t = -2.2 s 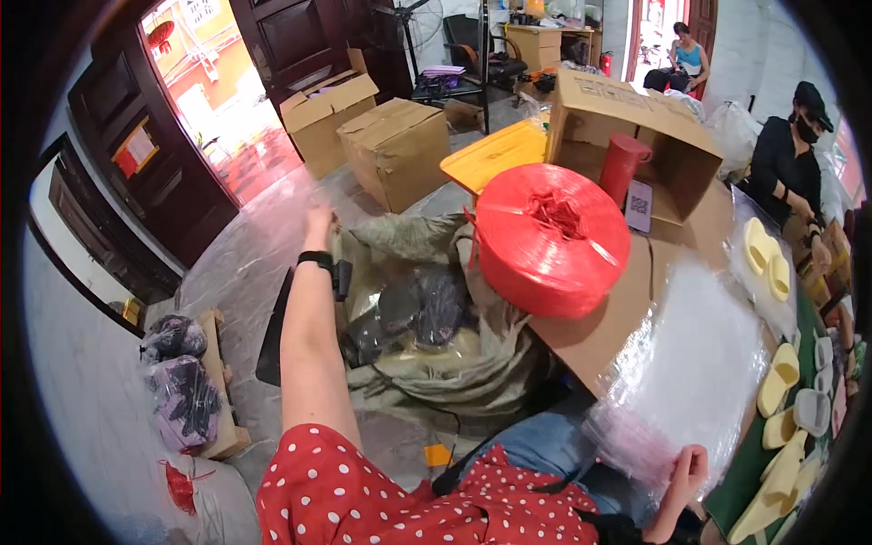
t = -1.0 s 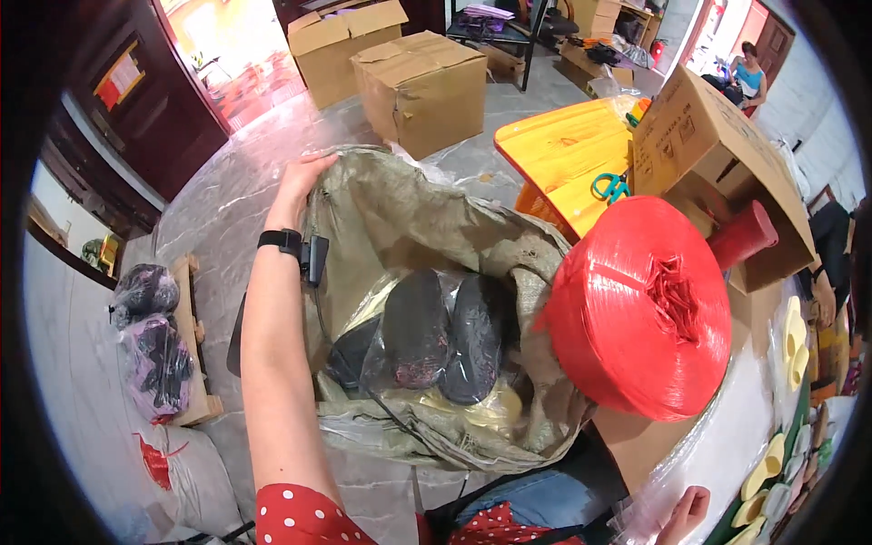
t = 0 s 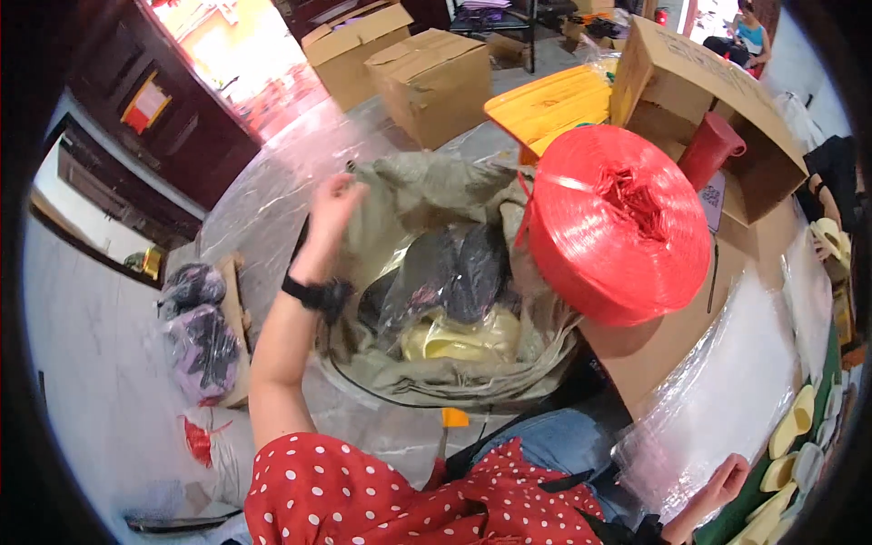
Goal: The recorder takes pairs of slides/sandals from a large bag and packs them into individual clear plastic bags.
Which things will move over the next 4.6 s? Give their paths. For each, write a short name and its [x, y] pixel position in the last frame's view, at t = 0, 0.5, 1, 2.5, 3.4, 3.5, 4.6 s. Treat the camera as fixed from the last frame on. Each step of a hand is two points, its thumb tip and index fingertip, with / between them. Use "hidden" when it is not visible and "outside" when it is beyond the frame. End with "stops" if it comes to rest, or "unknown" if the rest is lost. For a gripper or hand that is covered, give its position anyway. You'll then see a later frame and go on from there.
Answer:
green woven sack: [443, 286] [443, 286] [437, 282] [519, 393] stops
pair of yellow slides: [766, 520] [766, 520] [766, 520] [766, 520] hidden hidden [729, 429]
left hand: [368, 192]/[358, 183] [378, 351]/[365, 335] [304, 332]/[321, 325] [592, 472]/[609, 453] [660, 468]/[691, 439] stops
right hand: [734, 459]/[729, 462] [730, 482]/[724, 483] [730, 477]/[725, 477] [727, 500]/[725, 504] unknown

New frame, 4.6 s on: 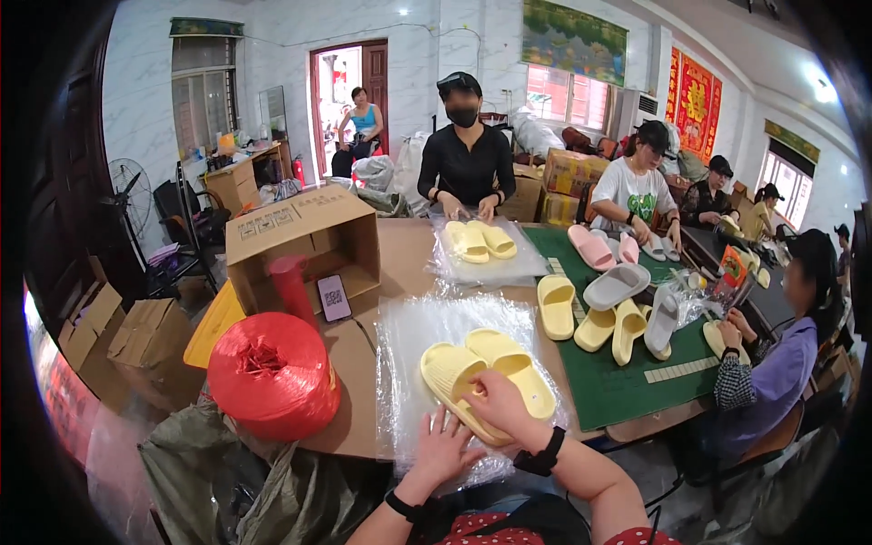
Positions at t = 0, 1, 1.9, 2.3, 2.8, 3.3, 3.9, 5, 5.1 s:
pair of yellow slides: [485, 381] [490, 367] [539, 369] [564, 388] [563, 414] [510, 470] [498, 419] [470, 387] [470, 387]
clear plastic bag: [456, 375] [456, 375] [456, 375] [456, 375] [459, 395] [466, 373] [470, 382] [471, 394] [471, 394]
left hand: [483, 452]/[472, 419] [482, 454]/[473, 422] [480, 453]/[474, 420] [473, 451]/[461, 410] [458, 433]/[460, 423] [462, 408]/[462, 404] [498, 433]/[505, 425] [408, 464]/[428, 452] [411, 468]/[423, 461]
right hand: [464, 395]/[476, 385] [492, 363]/[506, 369] [549, 369]/[560, 376] [576, 380]/[585, 392] [579, 414]/[579, 409] [541, 479]/[539, 460] [498, 429]/[509, 427] [559, 442]/[543, 431] [558, 444]/[545, 437]

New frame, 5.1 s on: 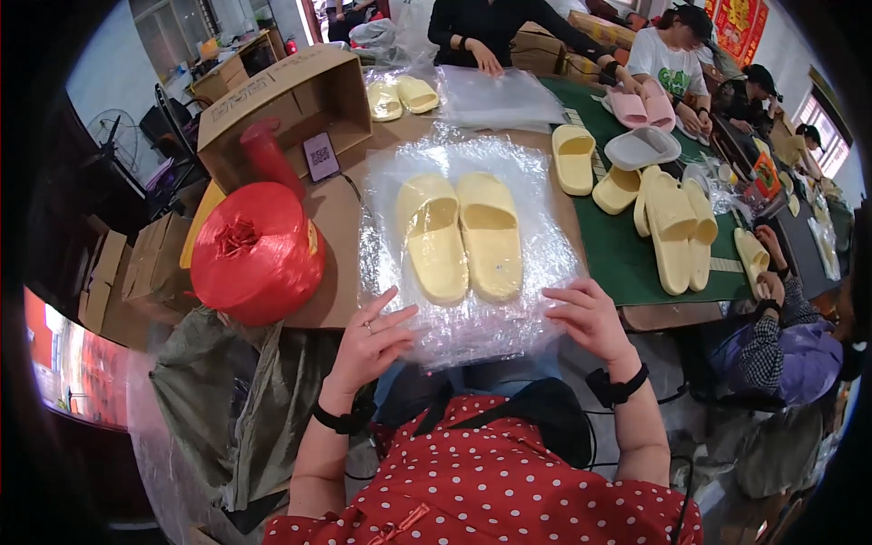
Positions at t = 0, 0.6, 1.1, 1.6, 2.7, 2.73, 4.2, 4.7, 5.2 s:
pair of yellow slides: [461, 237] [461, 237] [455, 235] [463, 229] [262, 238] [220, 253] [202, 409] stops
clear plastic bag: [466, 251] [461, 235] [460, 230] [463, 226] [268, 236] [225, 250] [202, 409] stops
pair of yellow slides: [680, 229] [680, 229] [680, 229] [680, 229] [680, 229] [680, 229] [680, 229] [680, 229] [662, 214]
left hand: [399, 340]/[411, 332] [401, 292]/[399, 307] [414, 284]/[395, 284] [445, 270]/[418, 258] [295, 339]/[280, 322] [260, 340]/[242, 328] [281, 371]/[253, 347] [448, 314]/[444, 273] [466, 316]/[456, 277]
right hand: [566, 321]/[552, 311] [545, 279]/[548, 268] [492, 290]/[523, 249] [493, 287]/[529, 248] [461, 354]/[475, 300] [469, 361]/[482, 319] [534, 401]/[551, 409] [621, 213]/[638, 210] [687, 233]/[692, 234]

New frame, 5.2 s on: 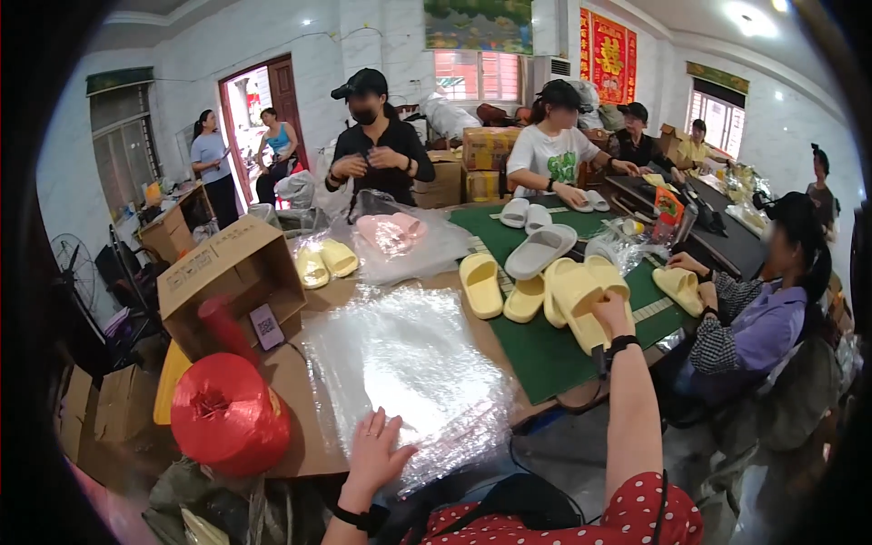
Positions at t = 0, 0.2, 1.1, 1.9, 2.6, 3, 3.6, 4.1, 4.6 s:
pair of yellow slides: [591, 297] [597, 303] [414, 387] [468, 369] [569, 357] [539, 384] [531, 393] [512, 402] [552, 380]
left hand: [429, 442]/[414, 412] [420, 446]/[403, 416] [425, 443]/[409, 417] [426, 445]/[410, 415] [423, 440]/[414, 413] [432, 428]/[424, 395] [416, 431]/[410, 419] [424, 448]/[419, 427] [398, 414]/[400, 415]
right hand: [619, 302]/[624, 301] [611, 301]/[616, 302] [415, 386]/[433, 382] [463, 365]/[482, 365] [578, 373]/[569, 370] [553, 390]/[545, 386] [538, 398]/[535, 391] [525, 403]/[521, 396] [558, 388]/[549, 384]

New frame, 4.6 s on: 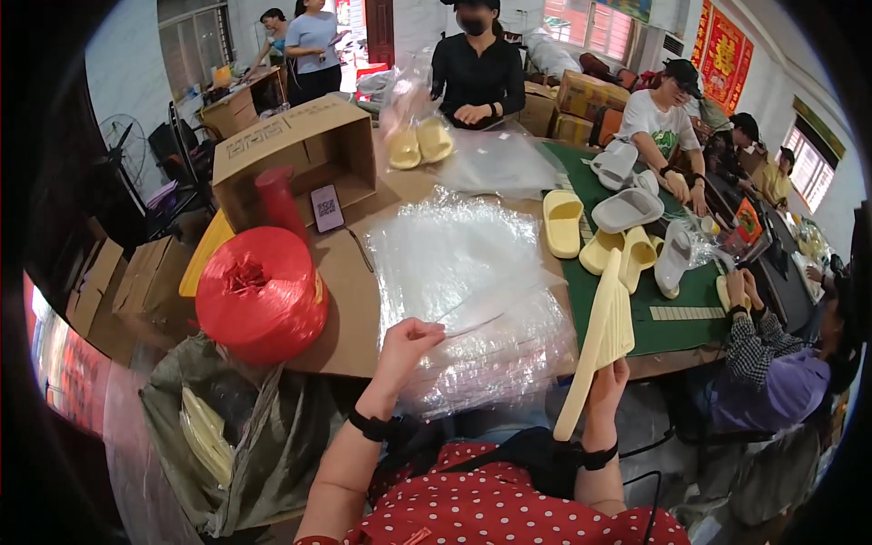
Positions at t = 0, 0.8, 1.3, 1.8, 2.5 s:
pair of yellow slides: [599, 338] [528, 374] [499, 342] [475, 277] [470, 288]
clear plastic bag: [463, 286] [475, 279] [472, 301] stops
left hand: [438, 331]/[438, 333] [443, 326]/[450, 318] [500, 374]/[517, 359] [463, 382]/[482, 372] [413, 353]/[401, 370]
right hand: [602, 348]/[594, 341] [528, 390]/[535, 389] [505, 364]/[512, 357] [471, 275]/[482, 281] [577, 323]/[566, 335]

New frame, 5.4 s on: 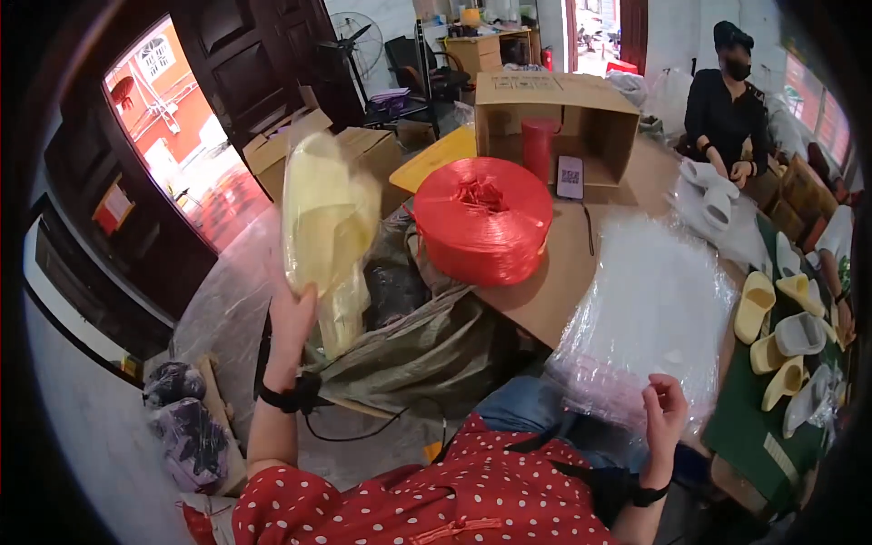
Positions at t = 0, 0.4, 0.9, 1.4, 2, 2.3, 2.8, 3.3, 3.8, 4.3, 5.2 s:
pair of yellow slides: [330, 232] [395, 280] hidden hidden hidden hidden hidden hidden hidden hidden hidden
clear plastic bag: [330, 234] [395, 280] hidden hidden hidden hidden hidden hidden hidden hidden hidden
yellow slide: [783, 383] [783, 383] [783, 383] [783, 383] [812, 360] [837, 330] [688, 283] [653, 327] [653, 327] [651, 328] [728, 426]
yellow slide: hidden hidden hidden hidden hidden [790, 360] [723, 337] [702, 322] [697, 315] [688, 312] [746, 429]
left hand: [315, 290]/[291, 253] [374, 311]/[373, 280] [431, 325]/[445, 331] [439, 332]/[432, 294] [606, 381]/[623, 350] [601, 387]/[616, 357] [604, 389]/[618, 360] [604, 387]/[617, 359] [604, 387]/[618, 359] [603, 387]/[617, 359] [624, 382]/[638, 347]
right hand: [643, 392]/[649, 381] [643, 389]/[646, 385] [660, 391]/[660, 391] [754, 383]/[767, 389] [807, 380]/[815, 382] [830, 379]/[841, 372] [680, 354]/[700, 325] [679, 366]/[694, 350] [695, 324]/[699, 325] [663, 324]/[674, 321] [725, 433]/[734, 420]

